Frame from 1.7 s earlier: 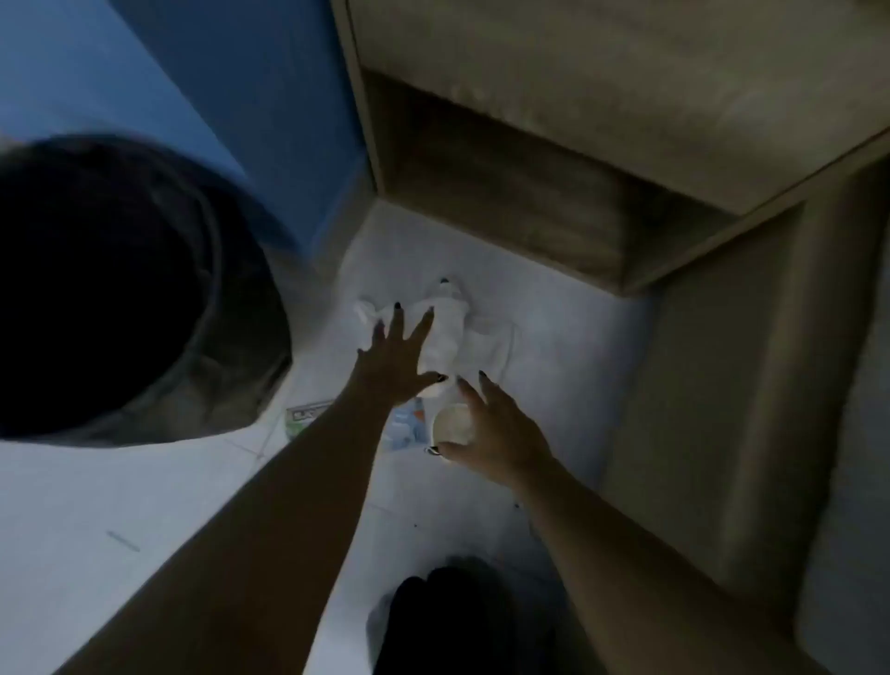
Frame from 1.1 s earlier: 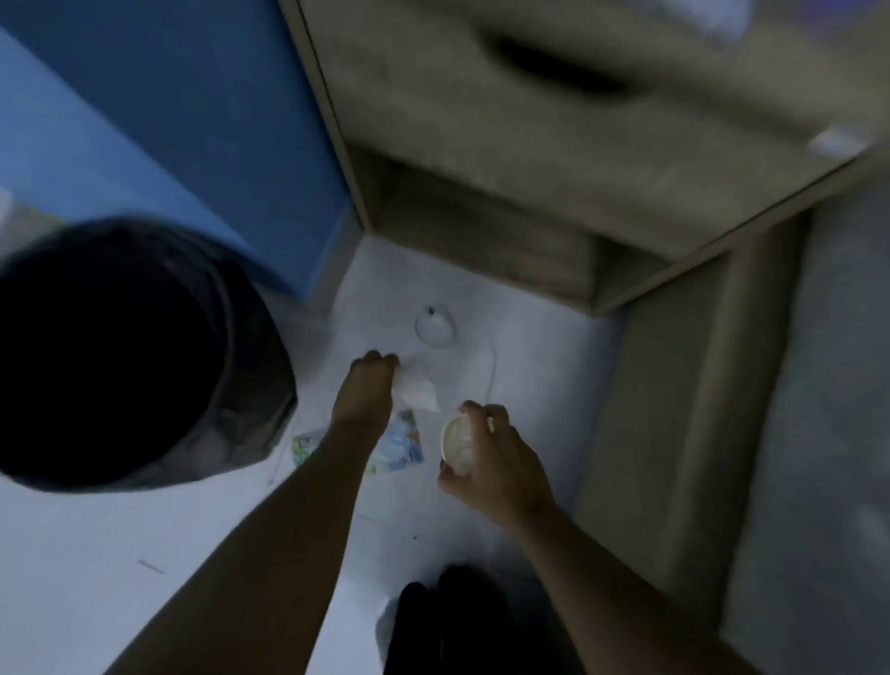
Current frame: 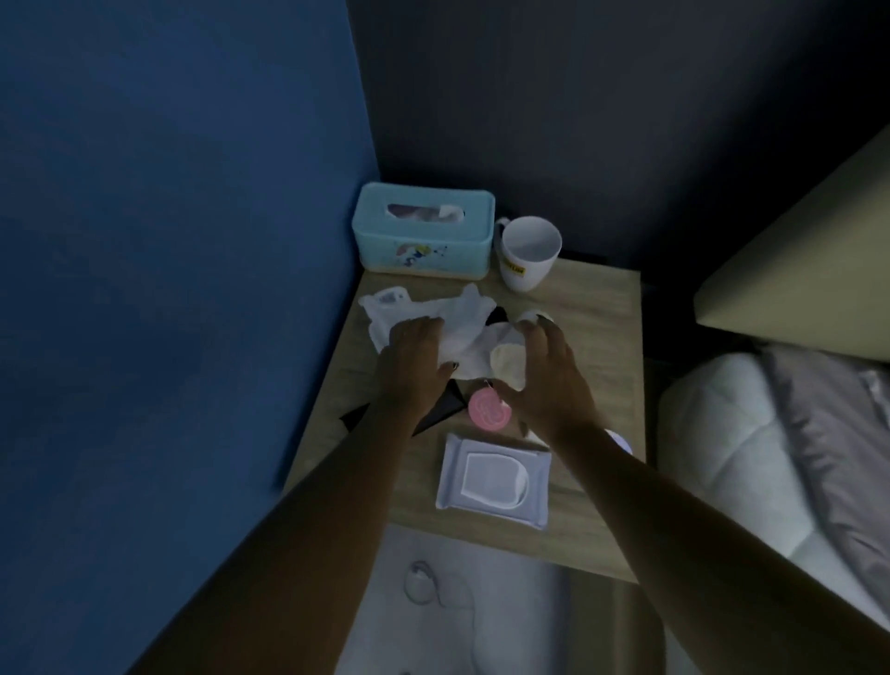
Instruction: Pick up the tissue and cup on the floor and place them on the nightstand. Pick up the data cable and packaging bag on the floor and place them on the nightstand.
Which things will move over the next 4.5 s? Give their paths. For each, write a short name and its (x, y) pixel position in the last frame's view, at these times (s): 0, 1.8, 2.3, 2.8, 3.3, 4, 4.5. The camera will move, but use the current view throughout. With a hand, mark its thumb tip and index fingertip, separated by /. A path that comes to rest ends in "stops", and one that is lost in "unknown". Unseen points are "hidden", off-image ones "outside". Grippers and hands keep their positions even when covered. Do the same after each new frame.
crumpled white tissue: (434, 323) hidden hidden (400, 332) stops
white paper cup: (515, 358) hidden hidden (543, 315) stops
printed plastic packaging bag: outside outside outside outside (459, 345) (453, 385) (461, 384)
white data cable: outside outside outside outside (642, 328) (519, 386) (503, 408)
left hand: (452, 367)/(436, 329) outside outside (523, 576)/(531, 635) (459, 205)/(425, 226) (456, 328)/(409, 317) (393, 352)/(405, 370)
right hand: (490, 383)/(520, 323) outside/(493, 674) outside outside (671, 236)/(671, 224) (533, 368)/(532, 352) (559, 358)/(570, 365)

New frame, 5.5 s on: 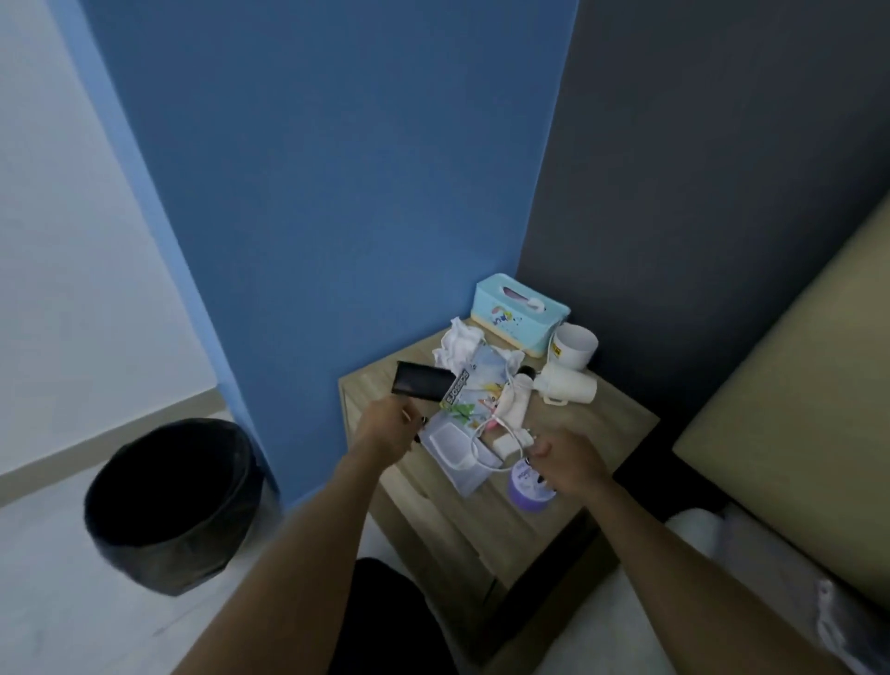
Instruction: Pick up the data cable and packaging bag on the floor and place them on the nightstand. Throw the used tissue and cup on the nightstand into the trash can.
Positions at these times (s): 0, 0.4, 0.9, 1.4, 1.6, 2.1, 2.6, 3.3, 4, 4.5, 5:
crumpled white tissue: (458, 347) (458, 347) (466, 339) (461, 351) (464, 323) (381, 326) (124, 454) hidden hidden hidden hidden
white tissue sheet: (510, 358) (510, 358) (510, 358) (510, 358) (510, 358) (510, 358) (510, 358) (510, 358) (510, 358) (510, 358) (469, 361)
white paper cup: (566, 385) (566, 385) (549, 377) (557, 372) (553, 350) (466, 340) (211, 439) (182, 519) stops
printed plastic packaging bag: (476, 388) (476, 388) (476, 388) (476, 388) (476, 388) (476, 388) (476, 388) (476, 388) (476, 388) (476, 388) (480, 352)
left hand: (415, 417)/(414, 428) (433, 362)/(435, 351) (464, 358)/(464, 336) (447, 336)/(450, 336) (440, 307)/(445, 306) (351, 322)/(354, 313) (74, 470)/(77, 468) (144, 491)/(129, 478) (418, 377)/(418, 363) (463, 364)/(464, 345) (453, 344)/(451, 346)
right hand: (530, 457)/(541, 469) (550, 402)/(560, 376) (546, 393)/(553, 355) (549, 386)/(567, 348) (541, 363)/(565, 328) (448, 354)/(481, 323) (165, 458)/(199, 416) (188, 478)/(212, 432) (439, 382)/(455, 356) (450, 409)/(481, 370) (483, 401)/(488, 373)

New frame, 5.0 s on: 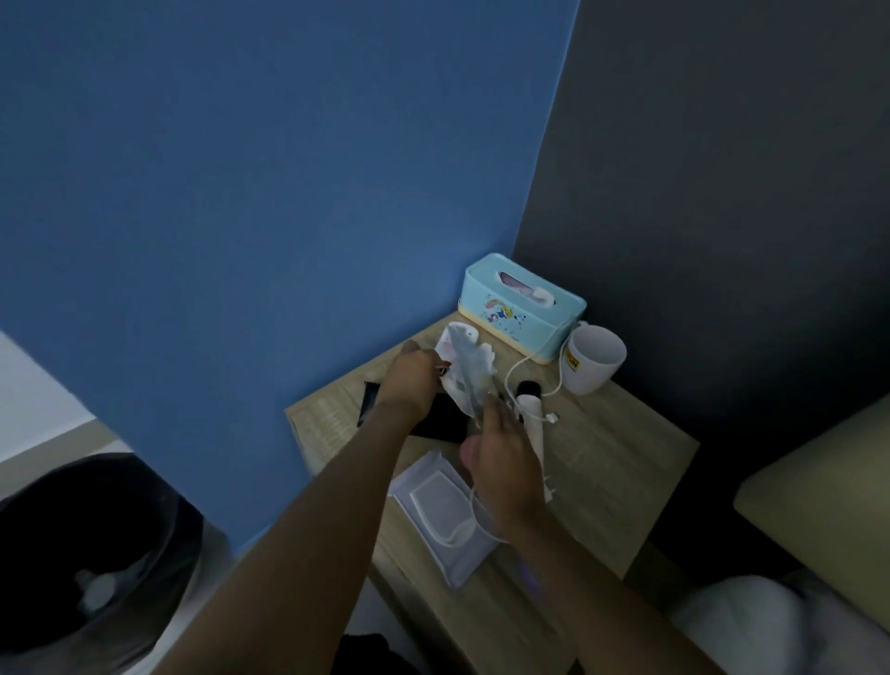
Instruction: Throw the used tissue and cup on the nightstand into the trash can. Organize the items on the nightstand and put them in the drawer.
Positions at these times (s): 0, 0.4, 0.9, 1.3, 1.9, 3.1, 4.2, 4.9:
white tissue sheet: (459, 376) (383, 364) outside outside outside hidden hidden hidden
printed plastic packaging bag: (476, 376) (403, 355) (31, 563) outside (64, 555) (89, 591) stops
wooden nightstand drawer: (375, 535) (375, 535) (375, 535) (375, 535) (375, 535) (375, 535) (396, 577) (366, 616)
left hand: (438, 364)/(436, 363) (335, 338)/(343, 340) outside outside (2, 599)/outside (246, 571)/(235, 530) (375, 518)/(323, 482) (306, 577)/(234, 519)
right hand: (482, 443)/(487, 402) (448, 406)/(434, 366) (141, 520)/(145, 545) (70, 517)/(62, 505) (126, 530)/(103, 516) (381, 572)/(383, 522) (395, 546)/(418, 485) (394, 546)/(420, 484)

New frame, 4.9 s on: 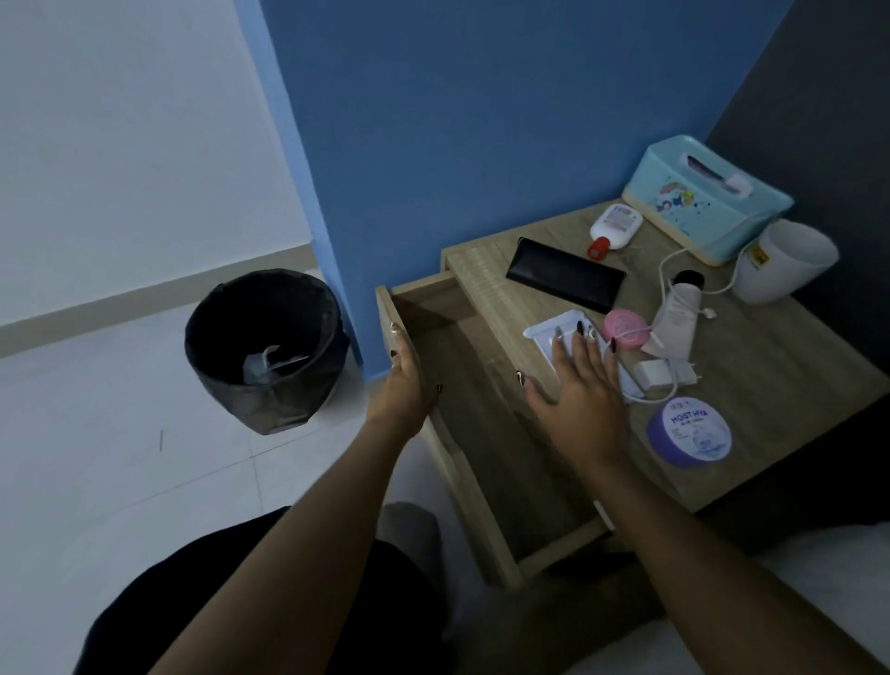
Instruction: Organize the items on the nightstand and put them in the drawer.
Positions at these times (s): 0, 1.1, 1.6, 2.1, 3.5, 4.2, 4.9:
wooden nightstand drawer: (487, 431) (469, 444) stops
lavender wet wipes pack: (574, 351) (574, 351) (570, 353) (517, 305) (393, 375) (402, 377) (402, 377)
purple cream jar: (690, 431) (690, 431) (690, 431) (690, 431) (690, 431) (666, 407) (623, 395)
left hand: (444, 385)/(399, 318) (389, 369)/(348, 317) (382, 356)/(346, 308) (382, 341)/(336, 305) (353, 331)/(337, 300) (370, 342)/(348, 312) (371, 358)/(354, 315)
right hand: (531, 375)/(564, 333) (536, 367)/(565, 330) (548, 363)/(595, 307) (499, 331)/(546, 254) (386, 359)/(403, 325) (641, 391)/(665, 367) (598, 409)/(635, 360)

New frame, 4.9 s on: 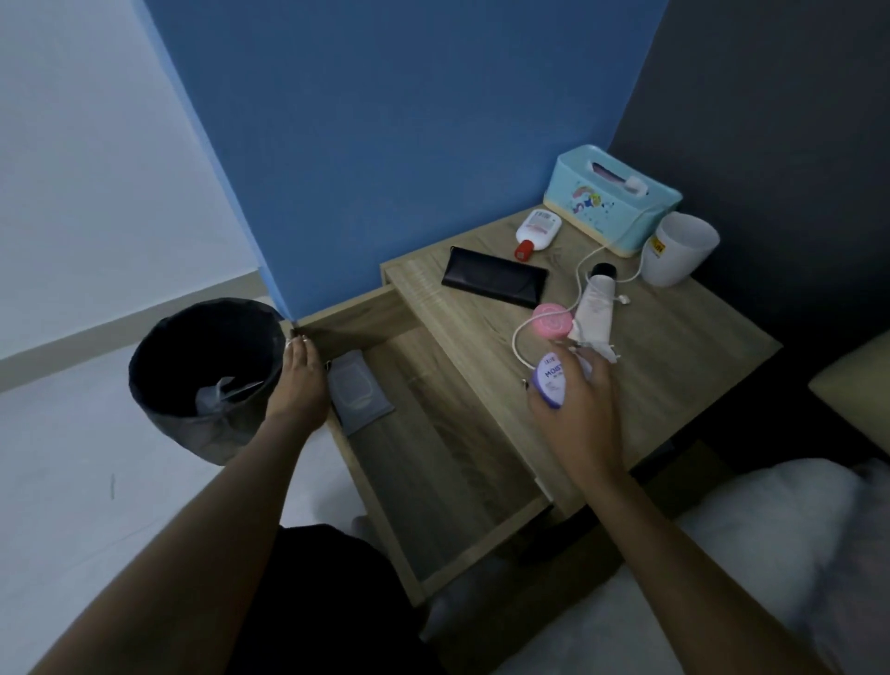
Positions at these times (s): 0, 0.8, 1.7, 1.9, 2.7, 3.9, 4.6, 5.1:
purple cream jar: (552, 379) (393, 360) (376, 353) stops
flat black case: (494, 277) (494, 277) (494, 277) (494, 277) (458, 258) (365, 441) (379, 458) (379, 458)
left hand: (319, 373)/(299, 334) (318, 337)/(299, 303) (312, 344)/(296, 312) (311, 342)/(295, 309) (312, 339)/(297, 308) (306, 347)/(291, 316) (303, 347)/(289, 320) (311, 378)/(292, 341)
right hand: (527, 392)/(554, 345) (379, 372)/(388, 338) (358, 319)/(362, 301) (436, 273)/(438, 246) (461, 282)/(481, 245) (383, 459)/(388, 425) (374, 403)/(394, 363) (524, 310)/(530, 306)

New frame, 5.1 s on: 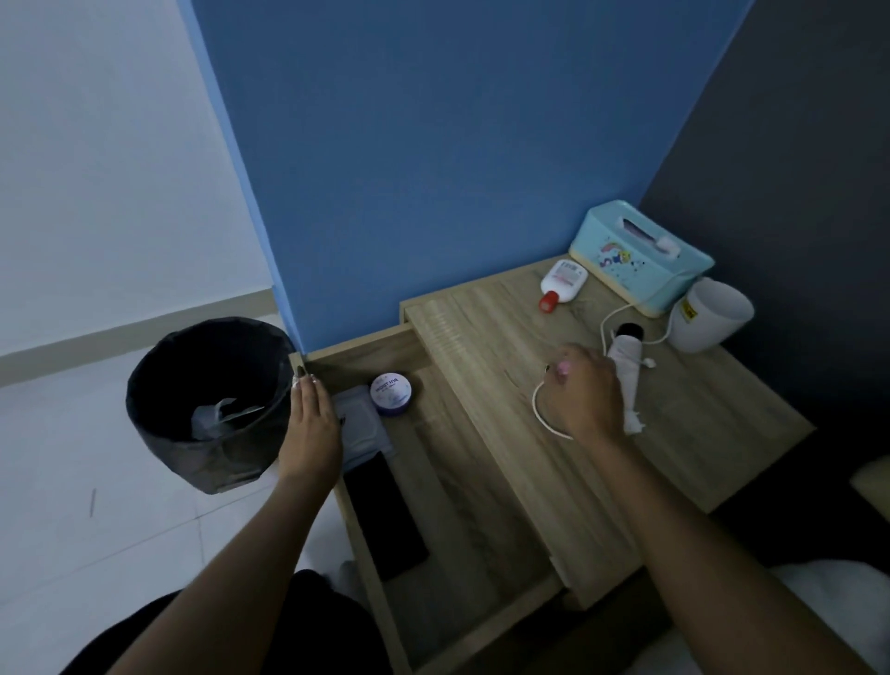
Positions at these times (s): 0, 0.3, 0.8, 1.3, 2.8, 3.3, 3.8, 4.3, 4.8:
white data cable: (605, 331) (605, 331) (611, 340) (605, 345) (581, 372) stops
round pink container: (565, 367) (567, 374) (562, 378) (557, 454) (552, 434) (479, 429) (408, 438) (395, 437) (401, 438)
right hand: (552, 370)/(558, 365) (548, 376)/(576, 371) (548, 372)/(589, 371) (538, 375)/(569, 365) (531, 443)/(572, 416) (456, 440)/(488, 394) (406, 451)/(412, 423) (408, 449)/(403, 423) (427, 402)/(427, 377)

